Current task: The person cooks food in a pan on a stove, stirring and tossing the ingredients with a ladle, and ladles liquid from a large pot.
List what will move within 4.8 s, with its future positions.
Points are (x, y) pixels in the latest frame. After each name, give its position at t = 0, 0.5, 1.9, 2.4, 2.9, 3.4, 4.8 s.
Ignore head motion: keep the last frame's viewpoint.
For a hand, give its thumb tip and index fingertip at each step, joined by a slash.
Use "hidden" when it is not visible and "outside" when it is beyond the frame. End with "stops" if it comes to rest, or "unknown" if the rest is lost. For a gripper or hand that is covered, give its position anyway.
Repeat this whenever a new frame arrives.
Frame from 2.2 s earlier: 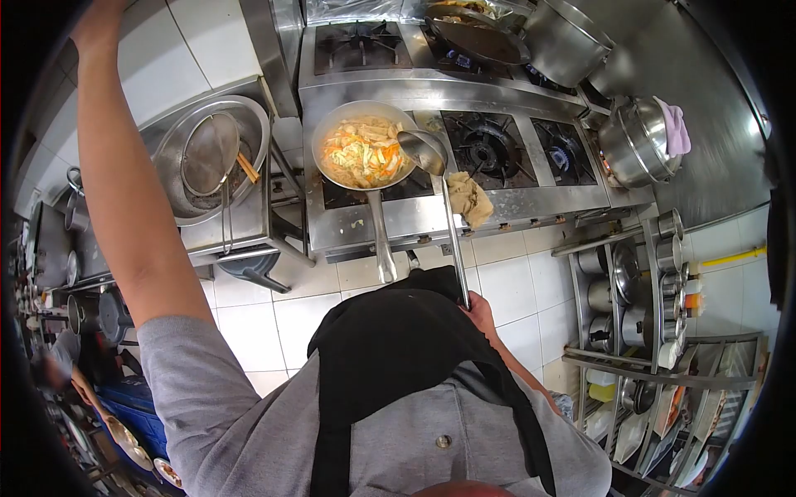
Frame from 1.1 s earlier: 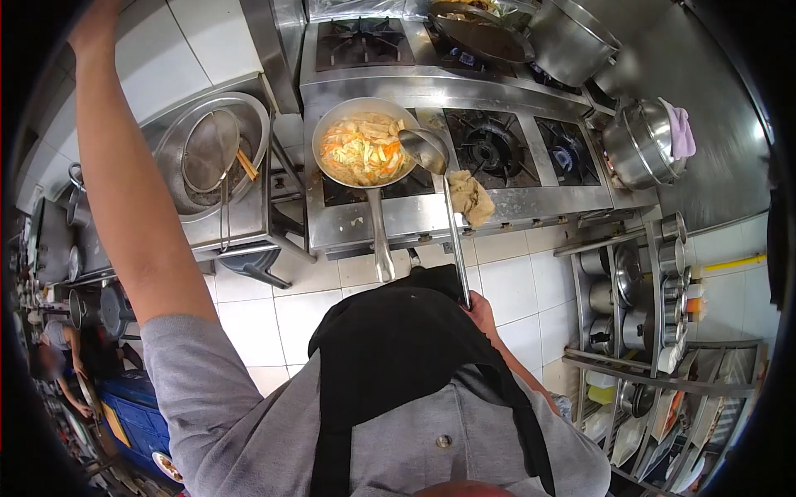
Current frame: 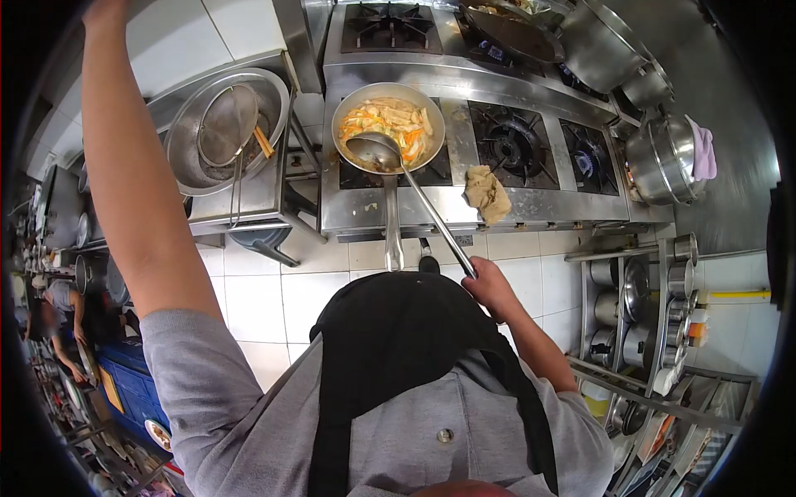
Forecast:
metal frying pan with noodles: (388, 133) (388, 133) (401, 121) (399, 135) (395, 133) (408, 135) (401, 132)
long steel ladle with wooden handle: (424, 203) (436, 182) (438, 192) (439, 191) (448, 172) (457, 197) (460, 186)
right hand: (467, 279)/(473, 276) (471, 260)/(476, 254) (491, 256)/(494, 247) (499, 255)/(502, 246) (505, 236)/(506, 224) (524, 259)/(525, 251) (529, 252)/(529, 246)

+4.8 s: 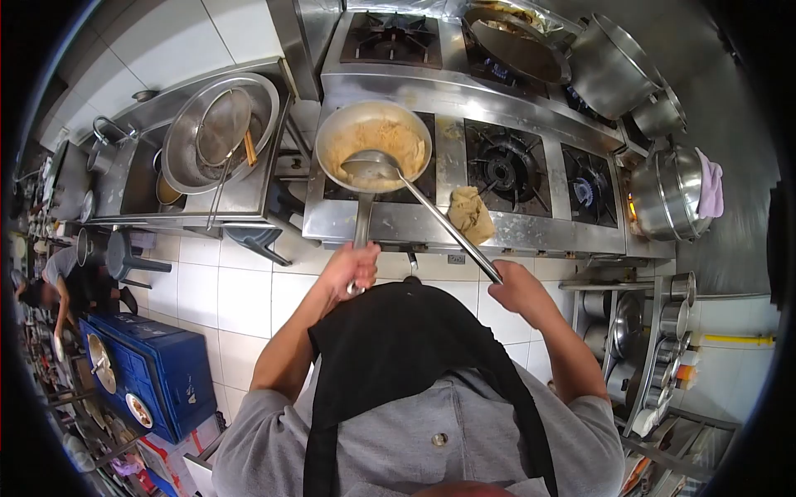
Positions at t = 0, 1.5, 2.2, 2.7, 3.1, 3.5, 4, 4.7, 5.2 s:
metal frying pan with noodles: (373, 150) (368, 150) (373, 152) (376, 154) (375, 147) (372, 149) (370, 148) (372, 148) (373, 123)
long steel ladle with wooden handle: (432, 209) (439, 194) (439, 169) (437, 195) (426, 189) (424, 186) (415, 177) (434, 203) (429, 189)
right hand: (496, 283)/(497, 277) (496, 256)/(496, 247) (478, 241)/(479, 233) (500, 266)/(502, 262) (485, 257)/(488, 248) (477, 252)/(478, 242) (470, 243)/(472, 235) (489, 274)/(491, 263) (479, 262)/(483, 254)

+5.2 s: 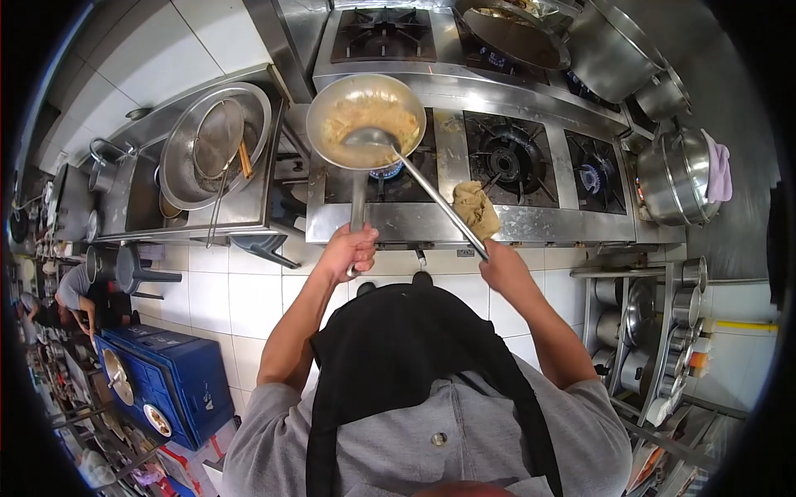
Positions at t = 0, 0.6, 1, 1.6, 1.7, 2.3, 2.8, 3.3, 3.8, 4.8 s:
metal frying pan with noodles: (366, 125) (366, 151) (364, 147) (362, 142) (363, 136) (361, 155) (365, 150) (370, 132) (366, 133) (363, 143)
long steel ladle with wooden handle: (429, 189) (437, 148) (420, 183) (433, 213) (430, 197) (420, 181) (412, 161) (436, 192) (435, 177) (433, 186)
right hand: (484, 261)/(488, 253) (477, 215)/(480, 210) (479, 254)/(482, 246) (504, 282)/(506, 274) (495, 268)/(497, 259) (480, 242)/(481, 230) (474, 220)/(475, 211) (500, 258)/(501, 252) (496, 237)/(498, 230) (495, 257)/(494, 249)

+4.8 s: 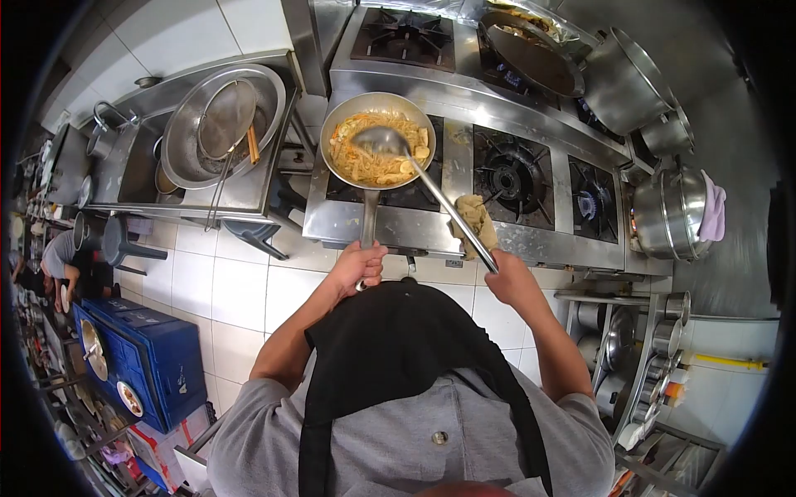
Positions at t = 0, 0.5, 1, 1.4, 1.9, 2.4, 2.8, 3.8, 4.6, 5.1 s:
metal frying pan with noodles: (377, 144) (381, 140) (381, 148) (382, 145) (382, 126) (376, 138) (374, 146) (370, 148) (386, 154) (386, 154)
long steel ladle with wooden handle: (440, 196) (433, 186) (436, 156) (454, 186) (428, 181) (429, 176) (448, 177) (446, 176) (443, 205) (450, 182)
left hand: (384, 249)/(371, 250) (377, 261)/(365, 258) (384, 252)/(370, 252) (389, 249)/(374, 252) (389, 246)/(378, 245) (382, 262)/(370, 259) (383, 251)/(370, 252) (377, 249)/(365, 249) (370, 273)/(358, 268) (380, 258)/(369, 257)
right hand: (493, 273)/(493, 264) (485, 255)/(488, 246) (482, 219)/(481, 211) (514, 245)/(514, 237) (481, 258)/(481, 249) (480, 245)/(482, 236) (485, 252)/(489, 244) (486, 261)/(489, 255) (494, 281)/(496, 272) (483, 261)/(487, 255)

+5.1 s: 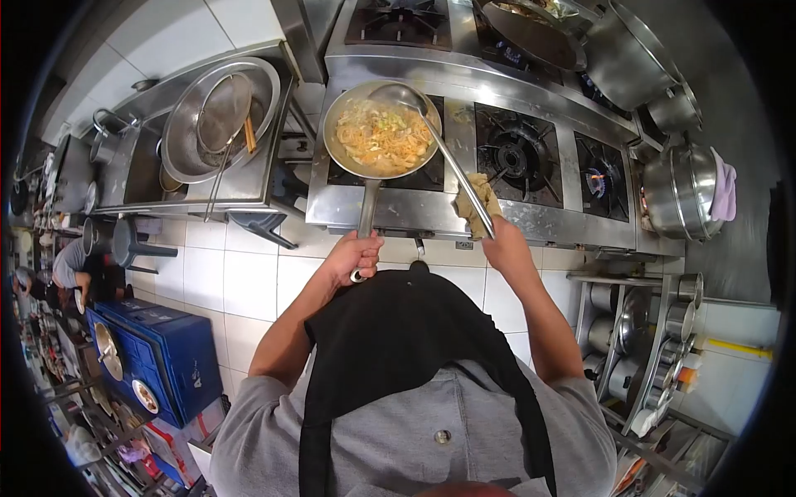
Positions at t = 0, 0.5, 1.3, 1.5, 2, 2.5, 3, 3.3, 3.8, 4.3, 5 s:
metal frying pan with noodles: (382, 134) (378, 135) (375, 135) (374, 134) (377, 125) (386, 122) (395, 119) (377, 126) (371, 129) (380, 126) (386, 122)
long steel ladle with wooden handle: (450, 159) (435, 163) (415, 164) (403, 176) (442, 144) (527, 145) (697, 83) (689, 69) (676, 67) (683, 66) (655, 95)
left hand: (381, 240)/(370, 239) (381, 239)/(371, 239) (380, 236)/(370, 241) (380, 236)/(369, 240) (384, 227)/(374, 230) (374, 227)/(364, 229) (371, 232)/(363, 233) (366, 234)/(361, 237) (358, 237)/(356, 239) (365, 235)/(358, 238) (375, 221)/(369, 233)
right hand: (488, 240)/(492, 233) (482, 237)/(483, 228) (457, 240)/(462, 238) (449, 254)/(454, 252) (472, 227)/(476, 222) (529, 257)/(528, 238) (696, 112)/(696, 112) (691, 85)/(695, 87) (679, 81)/(683, 83) (690, 78)/(692, 82) (694, 145)/(690, 148)

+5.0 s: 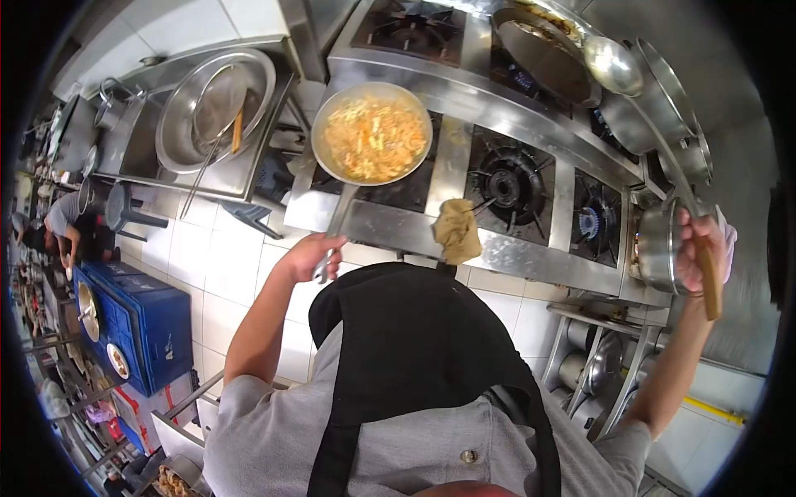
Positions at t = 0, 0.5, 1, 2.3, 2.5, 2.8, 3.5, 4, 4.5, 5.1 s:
metal frying pan with noodles: (371, 138) (359, 146) (363, 146) (347, 153) (348, 151) (349, 152) (352, 142) (354, 149) (350, 149) (350, 140)
long steel ladle with wooden handle: (665, 152) (411, 168) (412, 186) (418, 163) (393, 178) (430, 193) (402, 210) (418, 196) (411, 207) (397, 192)
left hand: (344, 238)/(337, 249) (346, 238)/(339, 251) (353, 245)/(341, 256) (346, 257)/(334, 262) (350, 254)/(338, 259) (347, 254)/(336, 260) (340, 257)/(331, 259) (346, 257)/(337, 259) stops
right hand: (697, 214)/(692, 217) (416, 221)/(424, 225) (452, 260)/(456, 251) (452, 242)/(455, 233) (446, 239)/(449, 230) (481, 280)/(486, 269) (453, 285)/(455, 275) (453, 277)/(456, 263) (462, 283)/(463, 268) (443, 279)/(446, 271)

